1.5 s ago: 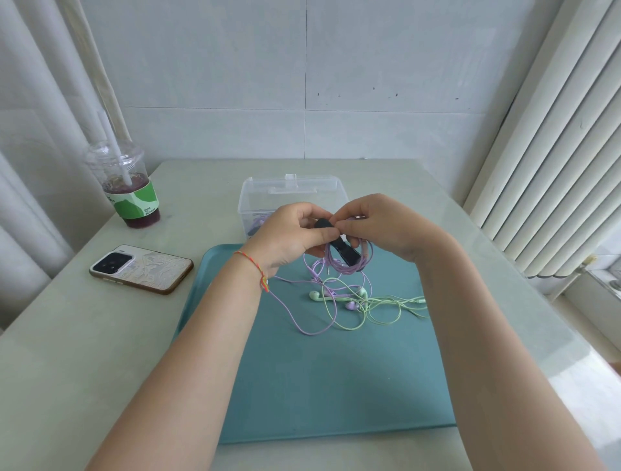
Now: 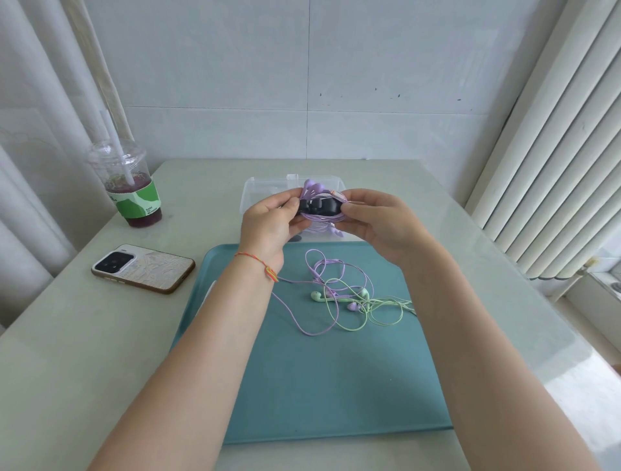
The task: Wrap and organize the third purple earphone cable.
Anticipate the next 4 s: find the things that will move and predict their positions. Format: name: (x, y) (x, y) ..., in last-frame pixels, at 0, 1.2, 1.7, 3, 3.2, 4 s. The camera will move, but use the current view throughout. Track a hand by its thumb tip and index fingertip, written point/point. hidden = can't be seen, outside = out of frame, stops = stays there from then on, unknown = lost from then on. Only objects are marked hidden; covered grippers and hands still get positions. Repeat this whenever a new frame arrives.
coiled purple earphones with black clip: (321, 207) (319, 199) (313, 190) (323, 226) (329, 236) (319, 211)
left hand: (295, 204)/(305, 194) (293, 193)/(306, 184) (288, 190)/(301, 174) (313, 209)/(320, 198) (322, 217)/(329, 209) (299, 190)/(306, 183)
right hand: (343, 210)/(336, 203) (343, 202)/(344, 201) (338, 199)/(336, 196) (329, 204)/(331, 184) (330, 224)/(325, 210) (341, 197)/(342, 202)

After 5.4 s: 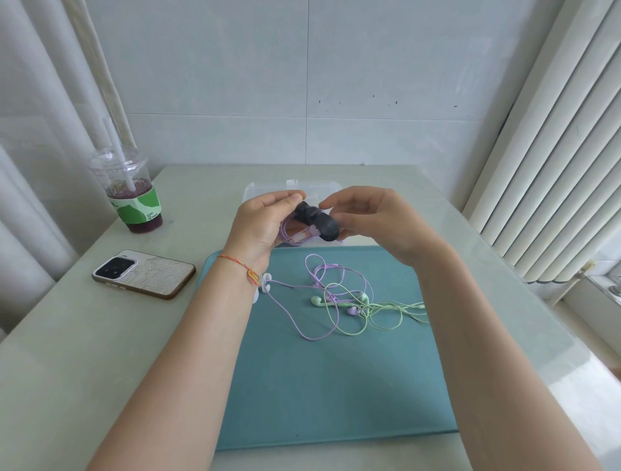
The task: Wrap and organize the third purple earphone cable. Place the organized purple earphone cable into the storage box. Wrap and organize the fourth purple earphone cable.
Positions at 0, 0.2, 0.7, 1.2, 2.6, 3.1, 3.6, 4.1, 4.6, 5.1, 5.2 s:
coiled purple earphones with black clip: (310, 223) (311, 229) (323, 227) (323, 213) (222, 212) (312, 245) stops
purple wired earphones: (326, 291) (326, 291) (326, 291) (326, 291) (326, 291) (330, 289) (366, 228) (362, 239) (348, 221) (364, 265) (366, 269)
green wired earphones: (364, 309) (364, 309) (364, 309) (364, 309) (364, 309) (364, 309) (423, 289) (411, 302) (392, 293) (365, 315) (361, 314)
left hand: (299, 199)/(305, 197) (305, 204)/(311, 203) (306, 202)/(310, 200) (301, 193)/(298, 188) (276, 201)/(284, 196) (310, 257)/(304, 269) (291, 210)/(294, 214) (364, 217)/(367, 205) (328, 197)/(330, 201) (381, 218)/(377, 220) (388, 228)/(380, 228)
right hand: (335, 220)/(323, 209) (335, 231)/(329, 219) (339, 229)/(335, 223) (335, 208)/(331, 211) (327, 220)/(329, 226) (365, 271)/(368, 272) (436, 229)/(437, 239) (377, 184)/(366, 191) (426, 206)/(415, 209) (385, 230)/(381, 220) (378, 230)/(377, 221)

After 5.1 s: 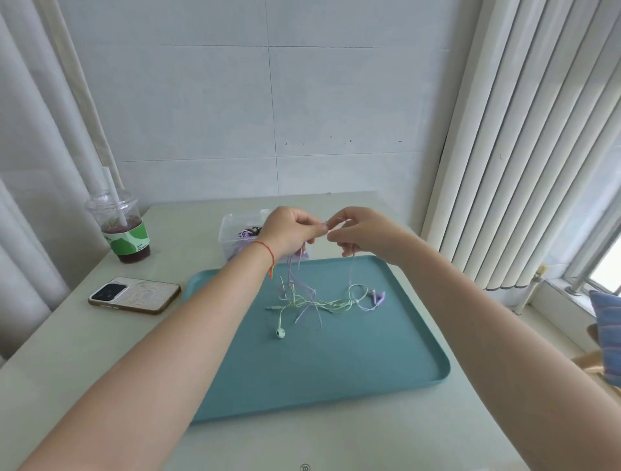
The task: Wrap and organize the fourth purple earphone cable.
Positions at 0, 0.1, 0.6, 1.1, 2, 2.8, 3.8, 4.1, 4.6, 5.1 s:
purple wired earphones: (315, 267) (317, 270) (327, 256) (335, 288) (338, 284) (340, 285) (345, 290) (353, 291) (347, 298) (358, 286)
green wired earphones: (317, 305) (314, 305) (302, 306) stops
left hand: (326, 230)/(323, 232) (333, 237)/(328, 238) (302, 249)/(303, 254) (319, 250)/(321, 257) (317, 245)/(319, 239) (269, 243)/(267, 227) (311, 224)/(308, 233) (280, 226)/(283, 233) (295, 229)/(296, 221) (272, 235)/(279, 233)
right hand: (330, 238)/(328, 232) (323, 238)/(324, 233) (367, 196)/(362, 200) (330, 240)/(320, 240) (319, 232)/(323, 235) (341, 226)/(344, 236) (315, 236)/(304, 223) (329, 224)/(326, 233) (306, 229)/(297, 217) (372, 215)/(363, 207)

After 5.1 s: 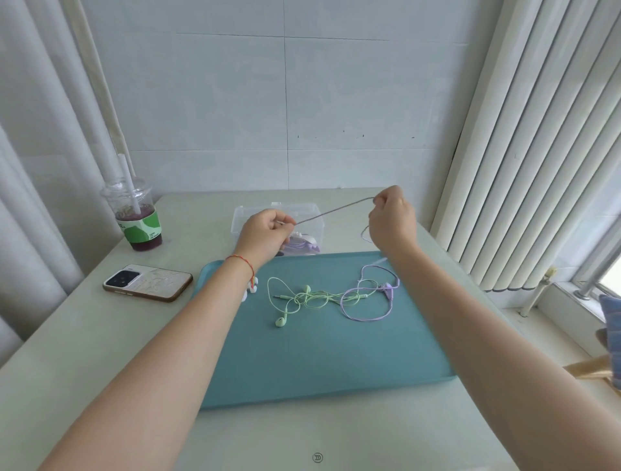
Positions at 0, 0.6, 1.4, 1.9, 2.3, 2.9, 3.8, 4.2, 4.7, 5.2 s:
purple wired earphones: (371, 281) (360, 277) (359, 289) (349, 287) (336, 276) (333, 285) (370, 277) (370, 278) (348, 289) (356, 278)
left hand: (286, 227)/(293, 226) (316, 212)/(315, 230) (304, 218)/(299, 235) (300, 220)/(305, 229) (289, 208)/(301, 204) (282, 214)/(293, 203) (287, 210)/(300, 208) (257, 211)/(274, 209) (294, 227)/(302, 238) (308, 218)/(293, 241)
right hand: (388, 210)/(379, 202) (353, 208)/(344, 210) (338, 218)/(319, 218) (335, 219)/(327, 213) (307, 238)/(303, 242) (288, 242)/(287, 255) (285, 226)/(293, 235) (286, 238)/(290, 239) (294, 239)/(296, 251) (310, 220)/(312, 223)

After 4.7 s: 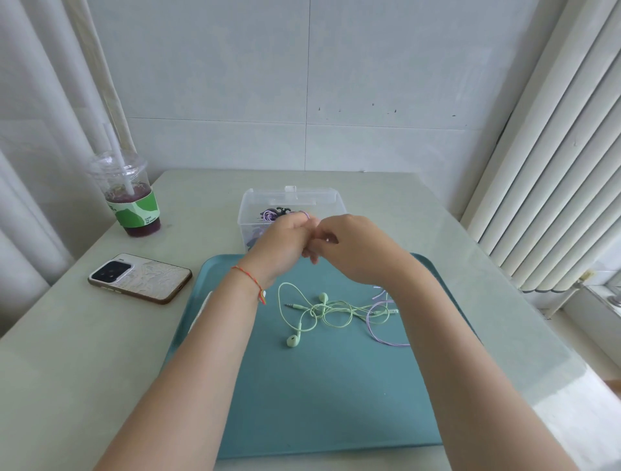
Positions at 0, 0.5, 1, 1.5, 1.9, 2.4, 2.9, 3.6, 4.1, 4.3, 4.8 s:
purple wired earphones: (380, 311) (393, 299) (387, 293) (382, 299) (371, 293) (380, 282) (335, 278) (362, 282) (367, 277) (299, 233) (275, 221)
left hand: (315, 225)/(325, 240) (333, 216)/(314, 246) (336, 252)/(359, 245) (323, 200)/(320, 219) (293, 201)/(314, 202) (343, 225)/(332, 253) (289, 188)/(312, 193) (323, 225)/(330, 248) (308, 196)/(303, 218) (273, 186)/(286, 195) (257, 187)/(287, 182)
right hand: (315, 243)/(317, 258) (337, 219)/(339, 224) (343, 205)/(342, 210) (328, 217)/(324, 228) (312, 246)/(313, 262) (351, 202)/(345, 213) (312, 246)/(306, 265) (325, 227)/(334, 243) (327, 226)/(324, 235) (327, 250)/(326, 269) (310, 258)/(323, 280)

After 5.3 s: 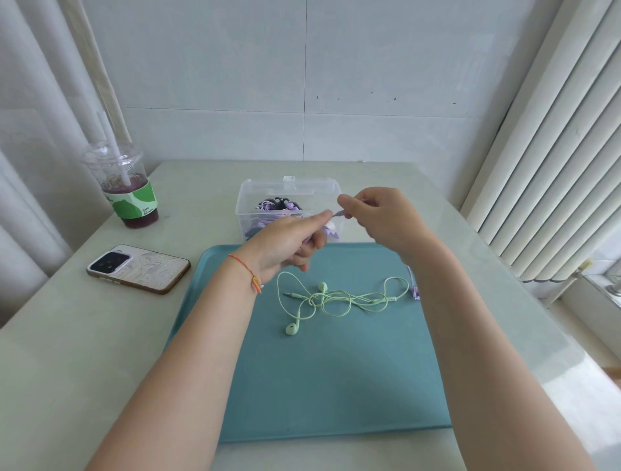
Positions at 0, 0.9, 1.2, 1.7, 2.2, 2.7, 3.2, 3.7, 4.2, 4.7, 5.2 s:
purple wired earphones: (335, 216) (307, 210) (309, 219) (327, 222) (300, 216) (325, 231) (310, 226) (307, 225) (306, 246) (318, 231) (325, 235)
left hand: (329, 212)/(319, 246) (287, 205)/(282, 223) (289, 211)/(288, 228) (325, 210)/(301, 231) (289, 187)/(299, 186) (326, 212)/(338, 237) (306, 182)/(326, 188) (318, 199)/(336, 208) (313, 227)/(322, 231) (323, 206)/(323, 234) (319, 202)/(321, 241)
right hand: (340, 196)/(348, 219) (370, 216)/(347, 217) (386, 214)/(373, 204) (328, 212)/(327, 228) (311, 239)/(306, 259) (339, 213)/(337, 223) (327, 232)/(325, 248) (317, 244)/(315, 252) (322, 233)/(311, 224) (315, 236)/(311, 219) (313, 244)/(315, 235)

